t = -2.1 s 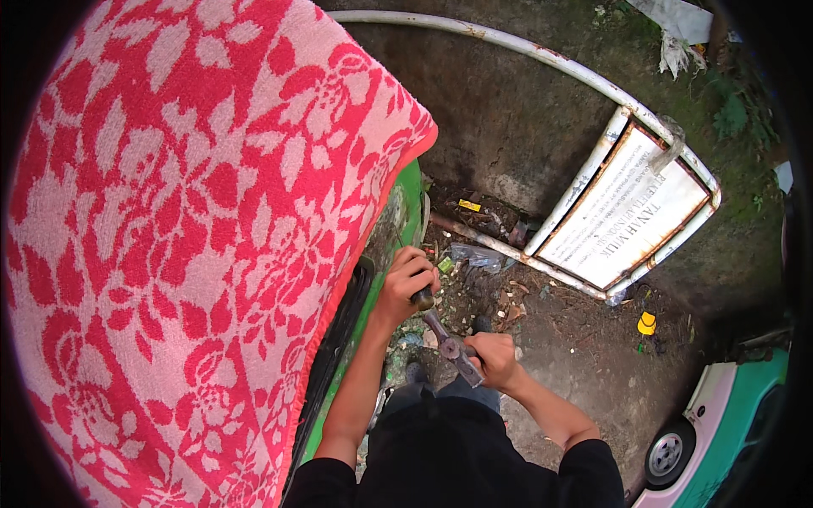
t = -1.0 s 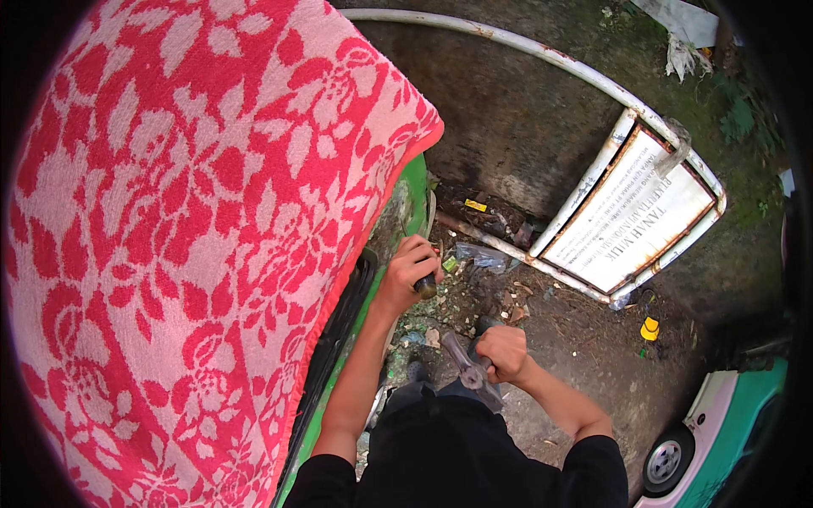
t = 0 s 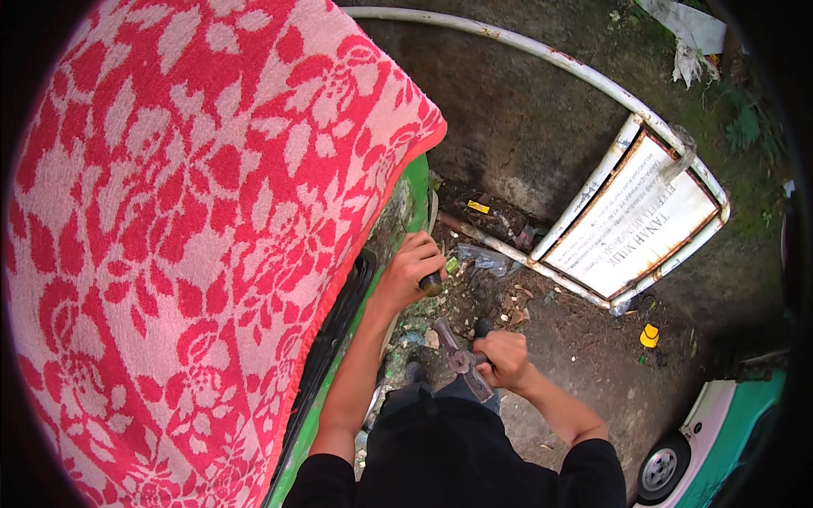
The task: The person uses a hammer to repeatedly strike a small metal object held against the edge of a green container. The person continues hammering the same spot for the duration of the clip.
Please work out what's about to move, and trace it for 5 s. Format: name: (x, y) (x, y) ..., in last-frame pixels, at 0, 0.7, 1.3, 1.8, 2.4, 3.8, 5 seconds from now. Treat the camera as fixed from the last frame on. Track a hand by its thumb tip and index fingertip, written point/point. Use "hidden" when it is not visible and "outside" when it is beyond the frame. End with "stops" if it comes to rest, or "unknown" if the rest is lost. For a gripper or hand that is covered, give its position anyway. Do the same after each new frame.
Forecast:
metal hammer: (462, 362) (475, 368) (460, 327) (462, 335) (469, 344) (483, 376) (469, 375)
left hand: (444, 267)/(434, 269) (441, 268)/(432, 269) (449, 269)/(441, 260) (436, 286)/(449, 268) (441, 283)/(449, 265) (435, 275)/(441, 263) (439, 283)/(449, 267)
right hand: (464, 363)/(475, 350) (466, 356)/(477, 344) (466, 336)/(474, 330) (469, 346)/(475, 337) (474, 351)/(479, 344) (474, 359)/(479, 349) (471, 370)/(478, 357)

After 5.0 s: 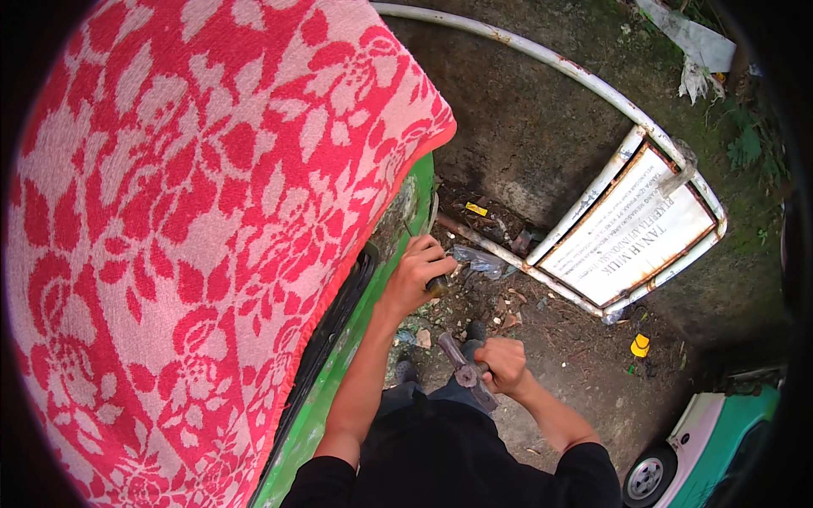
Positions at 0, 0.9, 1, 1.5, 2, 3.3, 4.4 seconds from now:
metal hammer: (467, 375) (467, 340) (466, 341) (464, 332) (476, 344) (481, 364) (474, 336)
right hand: (470, 369)/(476, 357) (472, 349)/(477, 341) (472, 349)/(476, 341) (470, 343)/(477, 336) (475, 343)/(480, 338) (470, 353)/(475, 343) (482, 343)/(488, 335)

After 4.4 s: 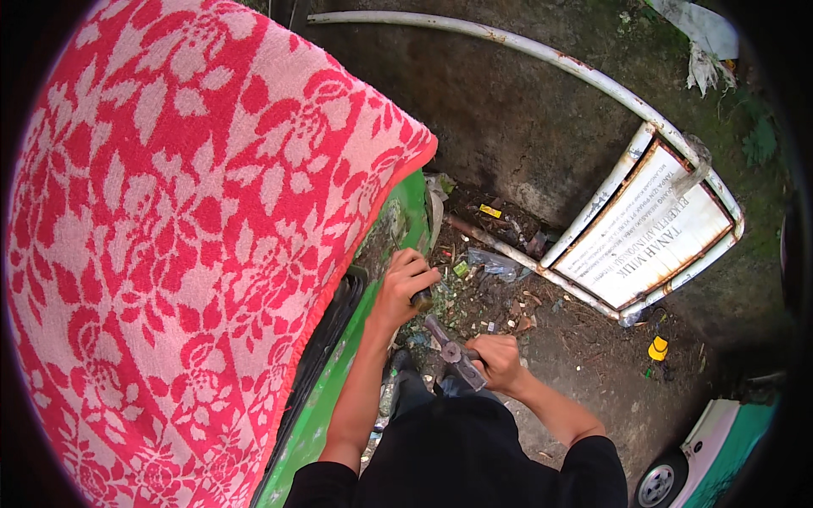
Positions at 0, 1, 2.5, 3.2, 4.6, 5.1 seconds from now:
metal hammer: (452, 353) (456, 353) (441, 367) (467, 363) (471, 327) (445, 332)
left hand: (430, 295)/(435, 274) (437, 294)/(440, 270) (427, 277)/(429, 272) (434, 286)/(438, 272) stops
right hand: (458, 361)/(468, 352) (463, 360)/(470, 352) (447, 367)/(461, 356) (467, 365)/(473, 355) (471, 351)/(469, 346) (459, 350)/(467, 342)

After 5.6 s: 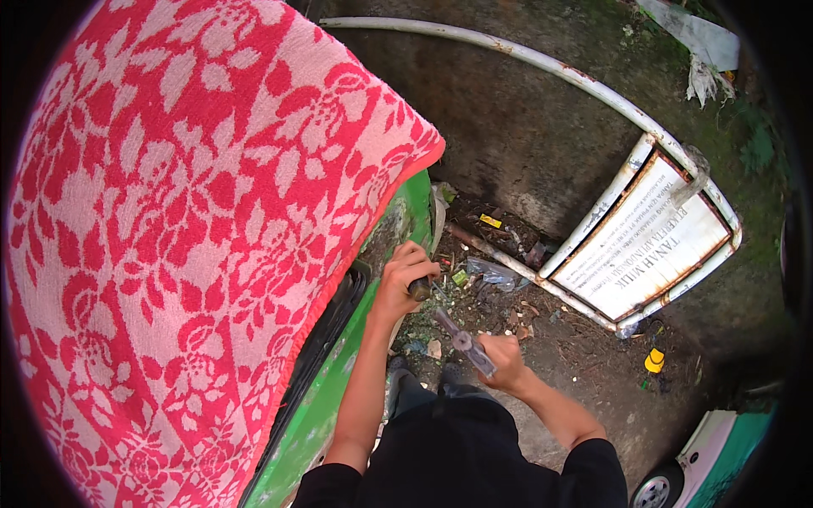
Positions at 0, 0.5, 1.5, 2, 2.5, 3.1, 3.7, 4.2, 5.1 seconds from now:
metal hammer: (464, 342) (468, 379) (466, 347) (475, 336) (497, 351) (503, 342) (499, 351) (467, 315) (499, 336)
dark-handled chisel: (415, 283) (418, 282) (424, 286) (434, 288) (433, 278) (429, 273) (425, 274) (422, 275) (439, 281)
right hand: (466, 356)/(474, 351) (461, 364)/(473, 355) (465, 353)/(472, 345) (475, 354)/(476, 347) (478, 351)/(483, 348) (479, 339)/(482, 339) (477, 340)/(481, 337) (467, 344)/(473, 342) (482, 340)/(482, 348)

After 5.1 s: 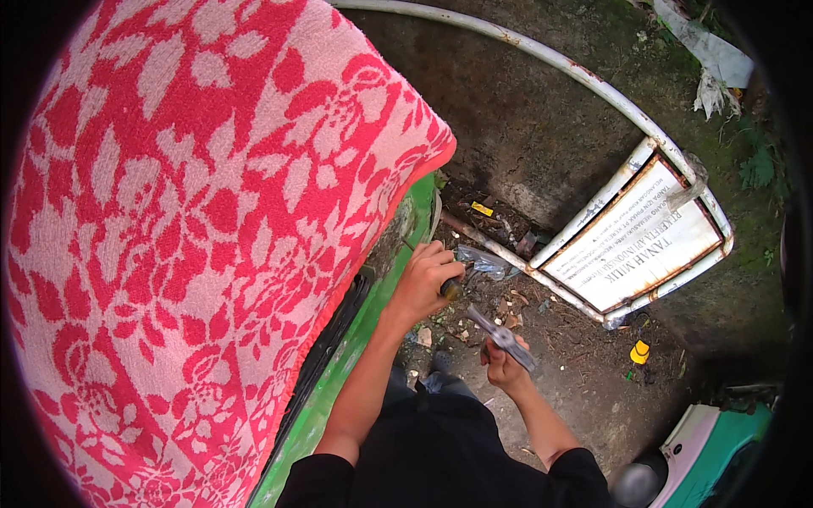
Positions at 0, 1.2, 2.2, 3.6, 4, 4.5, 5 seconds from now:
metal hammer: (503, 338) (468, 323) (480, 334) (473, 336) (468, 332) (490, 361) (479, 356)
dark-handled chisel: (443, 283) (429, 283) (429, 297) (433, 296) (436, 291) (431, 290) (428, 289)
right hand: (487, 342)/(485, 349) (475, 340)/(479, 347) (472, 351)/(473, 356) (479, 351)/(483, 351) (479, 350)/(484, 345) (479, 355)/(483, 348) (477, 359)/(483, 351)

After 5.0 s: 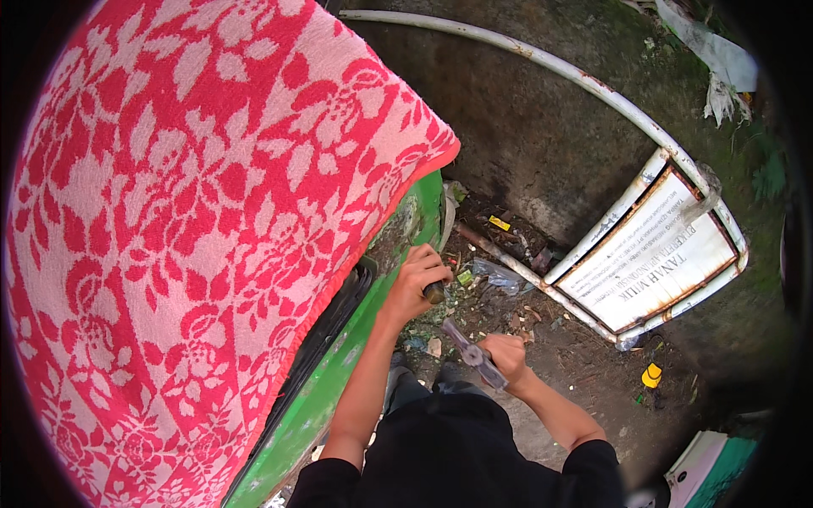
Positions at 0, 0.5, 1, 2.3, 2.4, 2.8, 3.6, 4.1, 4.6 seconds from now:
metal hammer: (474, 356) (445, 329) (447, 361) (446, 372) (429, 337) (433, 353) (452, 355) (466, 369) (467, 342)
dark-handled chisel: (429, 287) (418, 288) (417, 290) (420, 284) (420, 283) (407, 281) (434, 285) (430, 284) (433, 293)
left hand: (443, 290)/(446, 277) (435, 291)/(437, 281) (433, 289)/(436, 279) (442, 278)/(438, 277) (440, 277)/(437, 276) (428, 277)/(429, 274) (445, 288)/(450, 276) (443, 285)/(446, 274) (446, 295)/(448, 281)
right hand: (471, 358)/(479, 352) (456, 348)/(470, 344) (447, 361)/(469, 352) (447, 364)/(455, 355) (442, 358)/(453, 353) (441, 364)/(455, 354) (457, 367)/(467, 365) (465, 363)/(472, 355) (471, 354)/(477, 351)

